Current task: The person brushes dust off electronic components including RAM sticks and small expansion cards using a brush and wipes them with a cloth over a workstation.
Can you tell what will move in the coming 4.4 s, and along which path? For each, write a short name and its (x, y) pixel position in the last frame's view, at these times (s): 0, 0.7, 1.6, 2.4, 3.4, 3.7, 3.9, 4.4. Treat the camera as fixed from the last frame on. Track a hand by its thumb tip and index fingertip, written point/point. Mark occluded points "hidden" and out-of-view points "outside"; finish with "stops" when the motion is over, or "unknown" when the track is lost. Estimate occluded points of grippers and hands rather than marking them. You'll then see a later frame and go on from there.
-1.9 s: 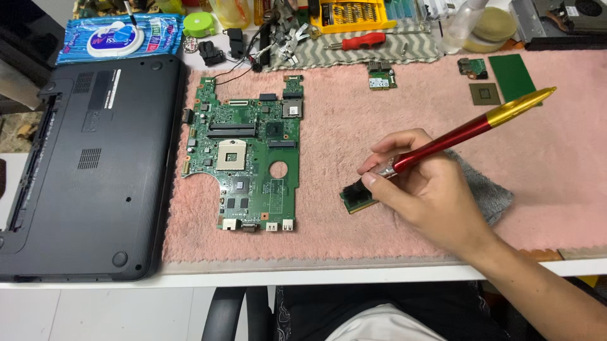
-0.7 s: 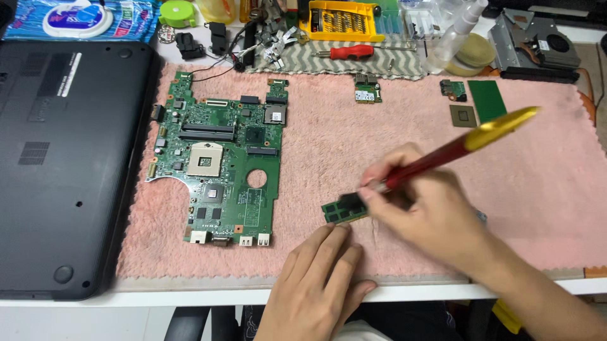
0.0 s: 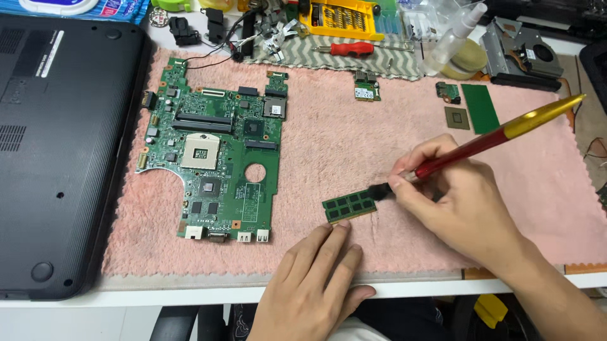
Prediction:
red and gold paintbrush: (465, 152) (451, 162) (515, 159) (541, 164) (531, 178) (532, 184) (513, 193) (513, 185)
green RAM stick: (349, 206) (371, 200) (390, 192) (378, 198) (384, 209) (387, 223) (387, 225) (379, 180)
left hand: (378, 287)/(355, 250) (378, 289)/(355, 249) (368, 222)/(338, 237) (375, 198)/(361, 160) (380, 213)/(379, 182) (386, 226)/(386, 197) (388, 227)/(390, 199) (362, 189)/(377, 190)
right hand: (395, 182)/(406, 172) (382, 194)/(396, 182) (433, 183)/(447, 174) (481, 166)/(505, 163) (478, 185)/(495, 169) (460, 191)/(474, 177) (444, 191)/(462, 178) (455, 173)/(457, 158)

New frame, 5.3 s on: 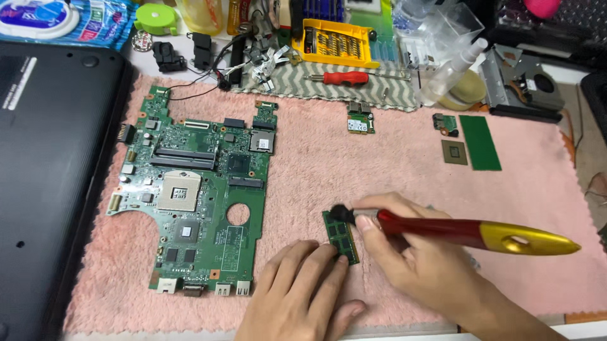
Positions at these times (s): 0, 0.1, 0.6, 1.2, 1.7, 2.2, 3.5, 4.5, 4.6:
red and gold paintbrush: (436, 229) (440, 213) (431, 191) (417, 185) (419, 194) (395, 179) (433, 242) (381, 183) (396, 186)
left hand: (365, 301)/(344, 259) (364, 301)/(343, 258) (365, 305)/(341, 259) (358, 303)/(343, 262) (356, 297)/(340, 263) (352, 297)/(338, 270) (353, 297)/(339, 273) (345, 280)/(337, 266) (348, 273)/(331, 275)
right hand: (362, 225)/(356, 210) (365, 221)/(358, 219) (365, 215)/(362, 222) (356, 222)/(358, 233) (362, 232)/(366, 246) (342, 218)/(350, 234) (354, 252)/(349, 247) (358, 211)/(370, 231) (366, 198)/(364, 217)

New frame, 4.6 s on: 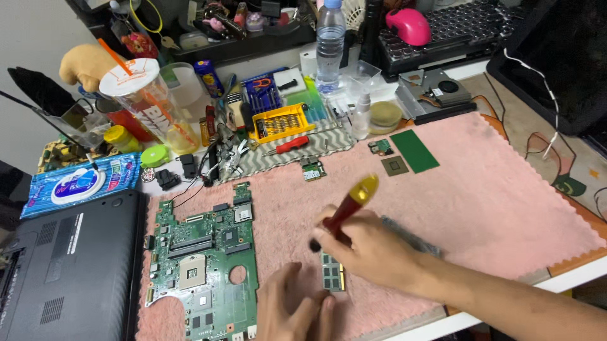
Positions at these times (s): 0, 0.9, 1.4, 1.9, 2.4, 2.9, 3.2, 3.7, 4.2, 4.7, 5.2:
red and gold paintbrush: (341, 215) (469, 224) (461, 221) stops
green RAM stick: (333, 271) (329, 261) (325, 246) (326, 260) (356, 272) (372, 282) (375, 285) (384, 295) (376, 286) (361, 284) (359, 292)
folded gray cloth: (410, 239) (410, 239) (410, 239) (404, 261) (403, 283) (417, 303) (422, 301) (424, 295) (412, 288) (424, 268) (406, 304)
left hand: (331, 296)/(321, 303) (345, 283)/(331, 222) (299, 245)/(358, 232) (296, 270)/(346, 242) (335, 291)/(374, 259) (383, 319)/(376, 261) (384, 319)/(384, 266) (396, 332)/(394, 267) (386, 317)/(391, 263) (347, 310)/(365, 258) (355, 326)/(353, 264)
right hand: (315, 233)/(322, 247) (463, 214)/(429, 200) (389, 234)/(389, 207) (372, 258)/(379, 240) (375, 262)/(374, 257) (385, 280)/(386, 269) (387, 282)/(388, 269) (394, 272)/(393, 260) (385, 270)/(384, 256) (413, 238)/(400, 236) (377, 285)/(368, 273)

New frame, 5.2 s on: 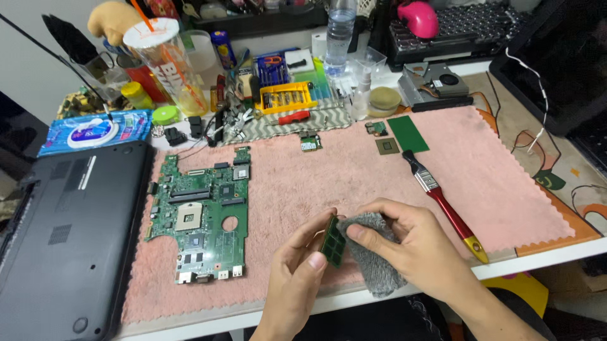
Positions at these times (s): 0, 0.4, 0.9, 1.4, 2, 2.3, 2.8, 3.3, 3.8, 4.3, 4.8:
green RAM stick: (334, 241) (326, 241) (341, 241) (337, 242) (339, 244) (338, 240) (344, 241) (351, 255) (350, 248) (348, 247) (343, 245)
folded gray cloth: (374, 253) (372, 249) (377, 245) (374, 251) (374, 245) (374, 244) (373, 254) (380, 248) (379, 241) (377, 240) (371, 267)
left hand: (322, 255)/(332, 214) (331, 258)/(341, 217) (335, 263)/(334, 207) (331, 268)/(335, 212) (333, 267)/(335, 215) (334, 264)/(329, 213) (343, 265)/(338, 214) (348, 273)/(348, 220) (348, 268)/(345, 218) (345, 269)/(344, 212) (337, 272)/(339, 214)
right hand: (349, 231)/(344, 224) (346, 231)/(344, 219) (351, 224)/(348, 213) (350, 234)/(352, 227) (350, 233)/(351, 224) (347, 232)/(349, 224) (346, 244)/(352, 240) (350, 238)/(355, 229) (356, 223)/(360, 218) (359, 221)/(365, 214) (349, 251)/(351, 247)

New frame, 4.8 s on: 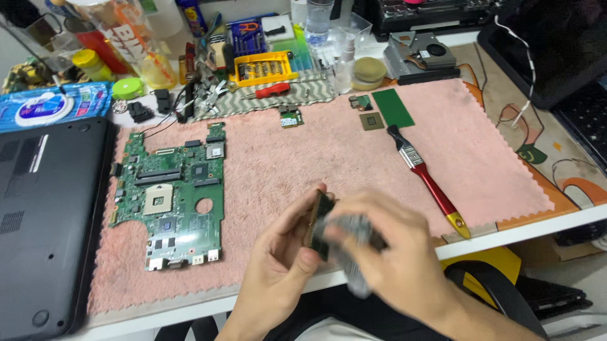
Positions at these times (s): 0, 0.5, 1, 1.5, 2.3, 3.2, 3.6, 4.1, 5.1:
green RAM stick: (321, 225) (313, 220) (310, 220) (309, 213) (312, 208) (298, 214) (298, 221) (302, 222) (320, 210)
folded gray cloth: (351, 248) (346, 261) (345, 259) (343, 252) (342, 245) (388, 207) (390, 209) (381, 213) (356, 209)
left hand: (314, 255)/(318, 193) (303, 251)/(316, 193) (296, 240)/(316, 194) (300, 238)/(311, 190) (313, 236)/(309, 192) (258, 206)/(325, 196) (255, 204)/(336, 205) (261, 204)/(340, 206) (296, 216)/(323, 193)
right hand: (327, 232)/(329, 228) (318, 249)/(322, 240) (319, 237)/(323, 231) (315, 233)/(318, 228) (315, 219)/(318, 223) (370, 181)/(373, 175) (375, 176)/(383, 169) (367, 183)/(373, 177) (334, 192)/(343, 179)

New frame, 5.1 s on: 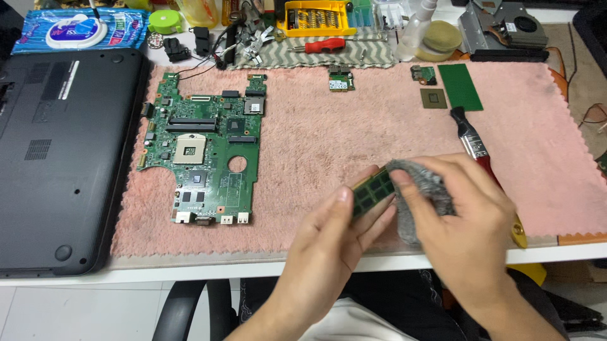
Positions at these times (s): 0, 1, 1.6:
folded gray cloth: (417, 197) (427, 200) (384, 225)
left hand: (346, 194)/(377, 172) (356, 207)/(375, 171) (310, 209)/(372, 172)
right hand: (395, 174)/(407, 160) (407, 171)/(415, 165) (362, 203)/(365, 194)

